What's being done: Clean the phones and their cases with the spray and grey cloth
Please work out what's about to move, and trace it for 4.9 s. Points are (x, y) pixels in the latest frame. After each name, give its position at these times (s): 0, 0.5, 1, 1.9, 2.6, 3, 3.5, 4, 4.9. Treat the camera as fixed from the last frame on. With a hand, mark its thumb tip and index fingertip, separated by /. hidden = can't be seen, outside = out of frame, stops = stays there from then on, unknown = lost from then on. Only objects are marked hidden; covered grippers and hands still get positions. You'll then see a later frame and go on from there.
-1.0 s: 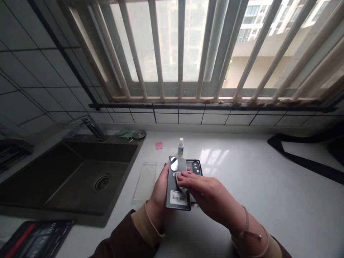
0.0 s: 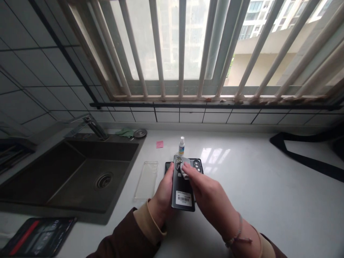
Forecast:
dark grey phone with barcode sticker: (183, 184) (174, 175) (173, 175) (175, 179) (187, 193) (190, 205) (188, 199) (185, 191) (179, 178)
grey cleaning cloth: (184, 171) (173, 182) (172, 187) (180, 178) (194, 164) (201, 167) (202, 166) (197, 163) (185, 170)
left hand: (176, 163)/(192, 165) (169, 162)/(184, 167) (168, 161)/(185, 162) (170, 161)/(186, 165) (178, 165)/(203, 181) (185, 172)/(209, 208) (179, 167)/(207, 197) (179, 166)/(198, 177) (169, 161)/(188, 161)
right hand: (193, 180)/(182, 168) (174, 213)/(162, 193) (180, 208)/(164, 203) (188, 191)/(180, 181) (202, 173)/(195, 164) (207, 166)/(200, 163) (209, 167)/(203, 163) (203, 165)/(197, 162) (191, 175)/(184, 170)

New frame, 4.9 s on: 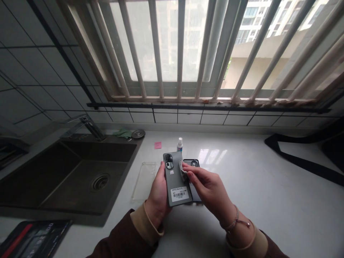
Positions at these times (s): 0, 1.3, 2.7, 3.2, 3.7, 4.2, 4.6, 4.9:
dark grey phone with barcode sticker: (177, 178) (173, 175) (171, 176) (169, 176) stops
grey cleaning cloth: (183, 170) (185, 175) (186, 178) (187, 186) (187, 191) (189, 195) (187, 207) (232, 206)
left hand: (167, 161)/(186, 162) (162, 159)/(181, 161) (160, 160)/(181, 164) (161, 161)/(178, 162) (158, 161)/(174, 161) stops
right hand: (189, 175)/(182, 170) (189, 183)/(186, 180) (188, 182)/(186, 180) (188, 185)/(188, 184) (186, 189)/(190, 189) (188, 192)/(192, 191) (185, 205)/(191, 202) (226, 196)/(224, 197)

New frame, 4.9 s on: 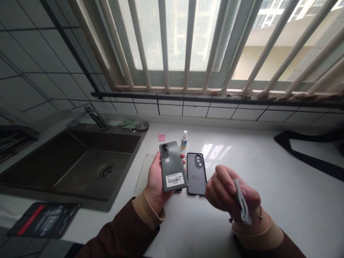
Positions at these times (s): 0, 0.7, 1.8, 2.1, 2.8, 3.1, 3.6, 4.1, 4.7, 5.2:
dark grey phone with barcode sticker: (173, 166) (177, 170) (213, 169) (227, 170) (224, 172) (224, 172) (223, 173) (222, 176) stops
grey cleaning cloth: (242, 202) (201, 182) (213, 165) (225, 165) (222, 169) (224, 171) (223, 171) (223, 163) (215, 152) (209, 151)
left hand: (162, 151)/(180, 153) (178, 152)/(180, 155) (194, 167)/(192, 158) (195, 168)/(195, 163) (197, 169)/(197, 167) (196, 169)/(196, 167) (196, 169)/(197, 167) (192, 166)/(193, 165) (203, 186)/(201, 189) (203, 200)/(200, 195)
right hand: (238, 192)/(233, 193) (204, 173)/(201, 174) (209, 157)/(210, 161) (223, 160)/(225, 164) (220, 164)/(223, 168) (224, 167)/(224, 168) (225, 167)/(225, 169) (224, 158)/(224, 161) (217, 146)/(218, 148) (210, 147)/(209, 148)

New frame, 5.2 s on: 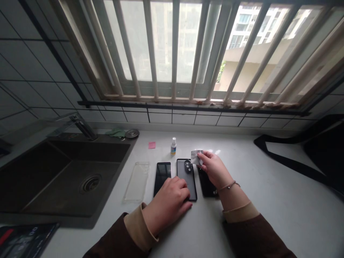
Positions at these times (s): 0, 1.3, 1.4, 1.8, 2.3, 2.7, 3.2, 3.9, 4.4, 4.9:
dark grey phone with barcode sticker: (207, 182) (207, 182) (207, 182) (207, 182) (207, 182) (204, 177) (205, 175) (201, 171) (189, 178) (189, 174)
grey cleaning cloth: (196, 157) (185, 151) stops
black-rimmed phone case: (187, 178) (187, 178) (187, 178) (187, 178) (187, 178) (187, 178) (185, 175) (180, 166) (187, 172) (193, 177)
left hand: (192, 206)/(189, 201) (191, 198)/(188, 197) (186, 189)/(184, 190) (178, 180)/(178, 181) (180, 182)/(175, 186) (178, 182)/(176, 185) (174, 176)/(175, 181) (179, 175)/(173, 162) (184, 182)/(182, 167) (191, 189)/(193, 170)
right hand: (196, 153)/(196, 154) (195, 151)/(195, 154) (193, 156)/(192, 159) (202, 164)/(210, 162) (200, 170)/(209, 165) (200, 170)/(208, 165) (201, 169)/(209, 165) (196, 159)/(199, 159) (187, 170)/(191, 166) (188, 164)/(192, 164)

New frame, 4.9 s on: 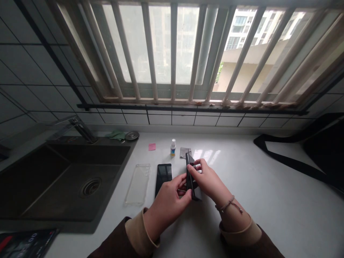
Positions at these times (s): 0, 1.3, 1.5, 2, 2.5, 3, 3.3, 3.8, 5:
dark grey phone with barcode sticker: (190, 176) (199, 172) (205, 177) (203, 179) (205, 180) (193, 167) (187, 162) (178, 157) (198, 185)
black-rimmed phone case: (194, 178) (195, 174) (199, 177) (200, 179) (201, 180) (191, 168) (185, 162) (178, 157) (197, 185)
left hand: (193, 191)/(194, 171) (193, 185)/(189, 170) (194, 187)/(194, 173) (194, 187)/(196, 173) (195, 187)/(196, 173) (186, 176)/(190, 171) (181, 172)/(185, 166) (176, 170)/(180, 163) (176, 174)/(175, 172)
right hand: (189, 165)/(193, 165) (200, 156)/(201, 157) (210, 151)/(202, 161) (210, 150)/(204, 162) (208, 152)/(205, 166) (205, 150)/(198, 168) (193, 165)/(200, 196) (188, 169)/(198, 191) (199, 157)/(196, 168)

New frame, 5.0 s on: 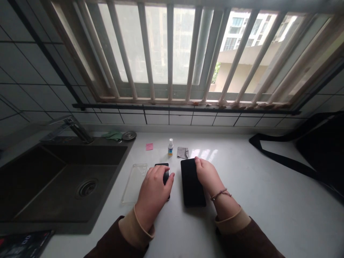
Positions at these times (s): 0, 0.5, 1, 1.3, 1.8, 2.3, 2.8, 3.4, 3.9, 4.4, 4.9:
dark grey phone with barcode sticker: (192, 183) (190, 185) (193, 200) stops
black-rimmed phone case: (192, 183) (190, 185) (193, 200) stops
small black phone: (164, 173) (164, 174) (165, 173) (166, 174) (176, 172) (181, 163) (177, 173) (178, 178) (178, 181) (181, 190) (182, 197)
clear phone case: (134, 183) (134, 183) (134, 183) (134, 183) (134, 183) (139, 183) (163, 176) (173, 181) (177, 182) (181, 190) (182, 197)
left hand: (172, 173)/(171, 171) (169, 180)/(163, 169) (169, 178)/(160, 163) (173, 176)/(159, 162) (169, 169)/(160, 159) (128, 170)/(132, 166) (154, 168)/(154, 160) (167, 168)/(166, 163) (170, 166)/(172, 162) (173, 170)/(177, 166) (174, 170)/(179, 174)
right hand: (196, 156)/(193, 168) (192, 160)/(190, 169) (190, 165)/(194, 165) (174, 171)/(171, 171) (176, 167)/(174, 170) (183, 161)/(182, 161) (180, 166)/(180, 153) (179, 170)/(178, 158) (178, 171)/(177, 161) (186, 159)/(182, 178) (181, 161)/(182, 180)

